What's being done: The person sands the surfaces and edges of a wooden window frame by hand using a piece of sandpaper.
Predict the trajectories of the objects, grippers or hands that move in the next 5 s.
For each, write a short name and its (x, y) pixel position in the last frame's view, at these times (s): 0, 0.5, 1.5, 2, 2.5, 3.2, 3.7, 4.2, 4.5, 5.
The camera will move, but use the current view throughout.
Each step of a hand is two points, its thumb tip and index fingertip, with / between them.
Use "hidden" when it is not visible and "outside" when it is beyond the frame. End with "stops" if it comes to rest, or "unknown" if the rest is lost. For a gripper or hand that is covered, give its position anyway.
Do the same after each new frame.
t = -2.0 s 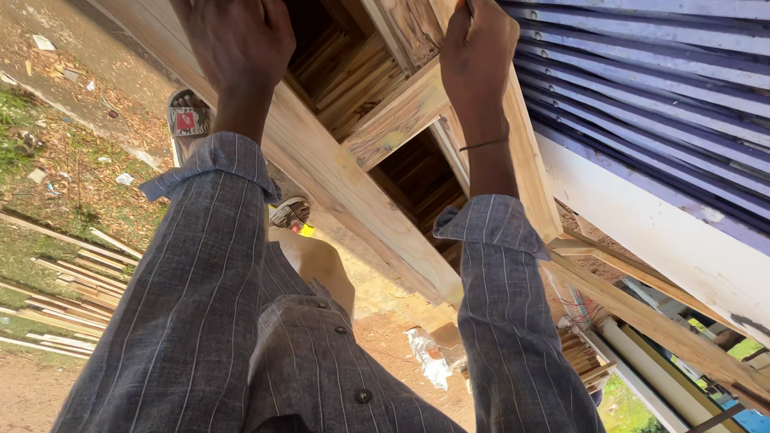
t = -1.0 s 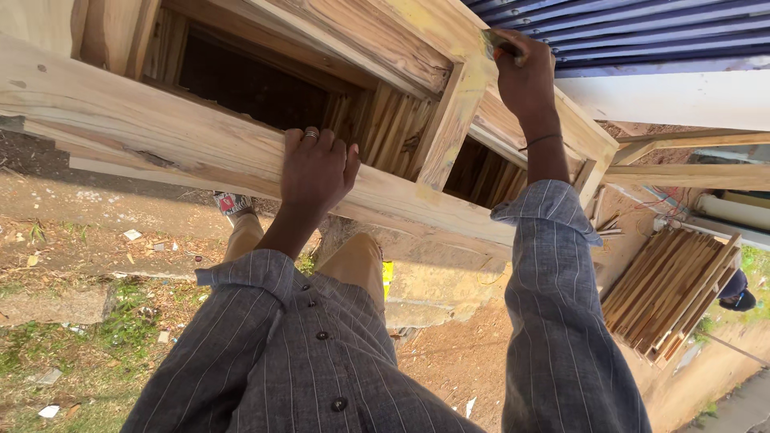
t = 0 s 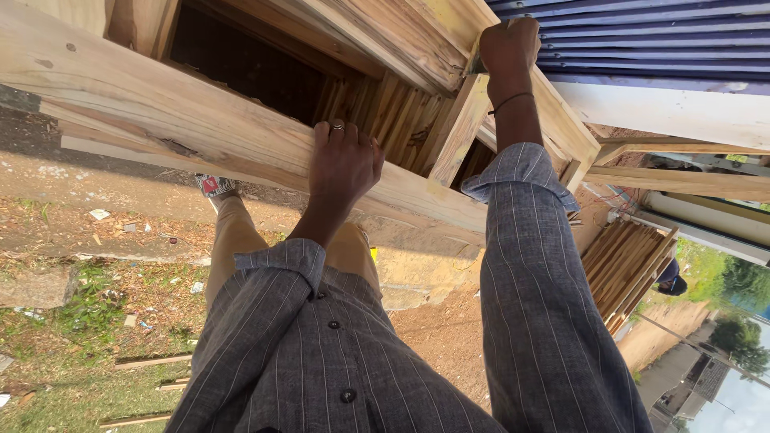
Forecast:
small dark flat scraper sheet with yellow-coated edge: (478, 58) (495, 24) (546, 76) (575, 106) (484, 147) hidden hidden outside (372, 4) outside
left hand: (376, 139)/(354, 150) (375, 140)/(352, 152) (376, 144)/(354, 156) (378, 146)/(358, 151) (359, 130)/(342, 139) (297, 91)/(290, 112) (297, 87)/(290, 112) (296, 92)/(285, 115) stops
right hand: (501, 27)/(504, 37) (502, 37)/(497, 6) unknown

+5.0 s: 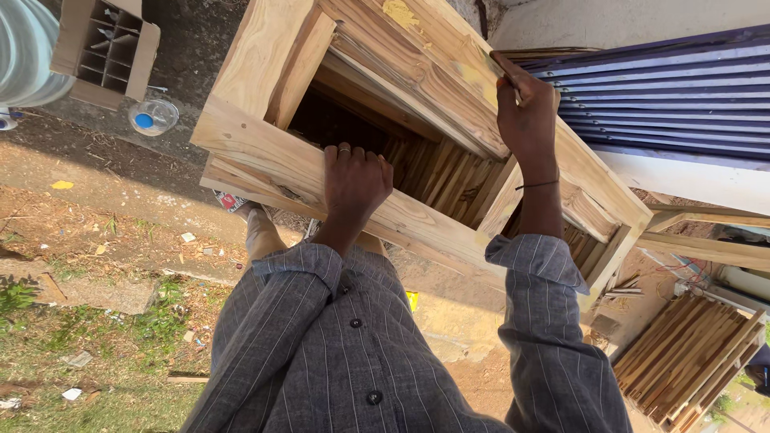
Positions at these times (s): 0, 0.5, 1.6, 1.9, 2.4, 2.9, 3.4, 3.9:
small dark flat scraper sheet with yellow-coated edge: (503, 73) (390, 15) (383, 18) (388, 18) (429, 30) (425, 68) (443, 23) (409, 15)
left hand: (380, 157)/(366, 170) (378, 155)/(365, 173) (242, 51)/(222, 67) (240, 47)/(222, 69) (238, 43)/(225, 72) (242, 48)/(225, 73) (243, 49)/(227, 75) (242, 48)/(216, 56)
right hand: (503, 79)/(499, 52) (409, 9)/(386, 4) (396, 47)/(379, 25) (406, 41)/(391, 10) (435, 54)/(420, 25) (438, 89)/(429, 54) (459, 28)/(435, 11) (424, 5)/(401, 2)

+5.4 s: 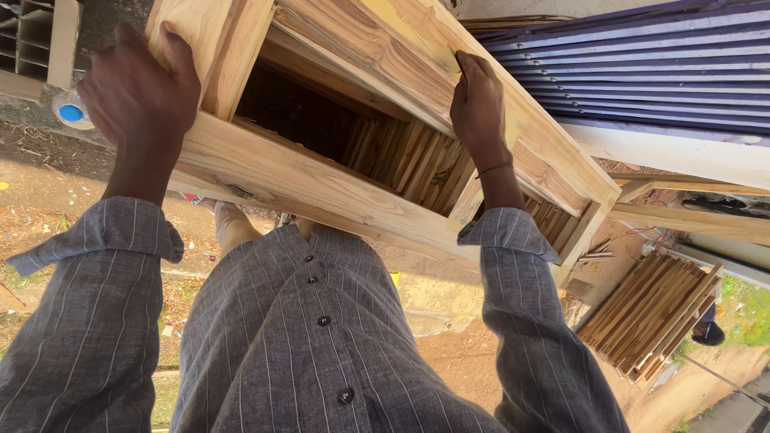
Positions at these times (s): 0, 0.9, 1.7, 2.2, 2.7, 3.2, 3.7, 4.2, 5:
small dark flat scraper sheet with yellow-coated edge: (463, 66) (466, 78) (523, 113) (490, 94) (456, 86) (467, 58) (501, 87) (480, 66) (537, 147)
right hand: (464, 75)/(459, 51) (483, 77)/(461, 75) (526, 119)/(523, 101) (489, 112)/(490, 83) (456, 123)/(449, 86) (473, 70)/(446, 65) (504, 100)/(483, 95) (494, 69)/(471, 67) (540, 155)/(546, 138)

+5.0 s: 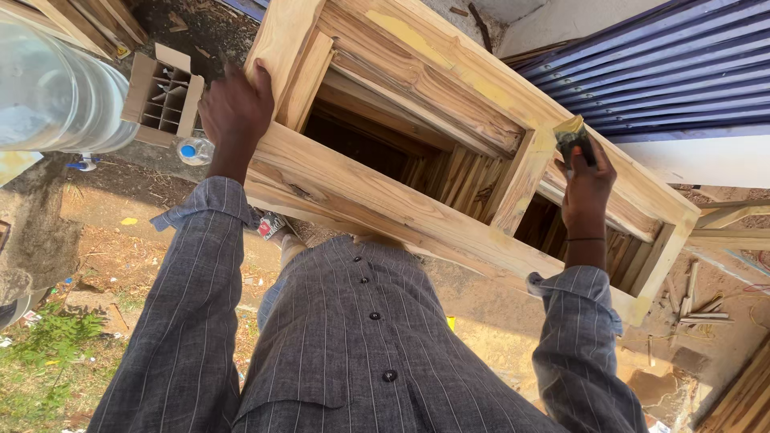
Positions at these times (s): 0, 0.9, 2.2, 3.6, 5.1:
small dark flat scraper sheet with yellow-coated edge: (574, 142) (455, 217) (212, 167) (316, 145) (399, 209)
left hand: (261, 63)/(244, 85) (235, 152)/(209, 122) (208, 173)/(206, 137) (176, 192)/(182, 162) (160, 207)/(172, 193)
right hand: (578, 149)/(582, 133) (466, 220)/(465, 205) (213, 187)/(203, 155) (312, 138)/(328, 128) (410, 215)/(406, 214)

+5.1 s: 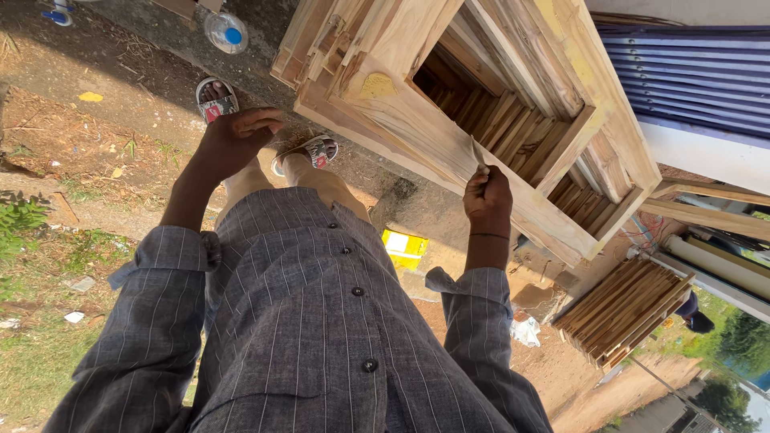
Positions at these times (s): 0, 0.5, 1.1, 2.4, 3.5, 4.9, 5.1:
small dark flat scraper sheet with yellow-coated edge: (479, 156) (495, 139) (510, 148) (398, 85) (388, 85) (366, 90) (395, 53)
left hand: (275, 130)/(280, 112) (250, 135)/(254, 120) (208, 157)/(211, 144) (199, 162)/(190, 155) (346, 96)/(341, 59) (343, 101)/(341, 72) (344, 104)/(340, 73)
right hand: (489, 163)/(485, 162) (498, 148)/(491, 135) (522, 135)/(521, 139) (402, 95)/(395, 65) (394, 96)/(382, 72) (373, 107)/(359, 80) (392, 66)/(378, 44)

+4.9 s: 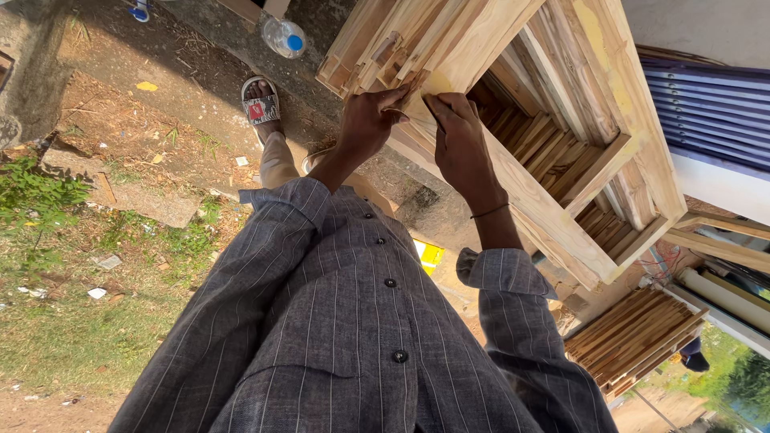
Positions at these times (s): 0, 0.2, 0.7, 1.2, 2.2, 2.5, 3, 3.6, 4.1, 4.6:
small dark flat scraper sheet with yellow-coated edge: (433, 109) (464, 80) (432, 134) (449, 118) outside outside outside outside outside outside
left hand: (402, 116)/(403, 90) (402, 118)/(402, 90) (404, 120)/(403, 87) (399, 115)/(410, 79) (476, 55)/outside (480, 52)/outside (476, 52)/outside (474, 52)/outside (477, 45)/outside (478, 42)/outside
right hand: (437, 126)/(428, 101) (460, 91)/(450, 70) (439, 141)/(432, 120) (452, 128)/(444, 106) outside outside outside outside outside outside

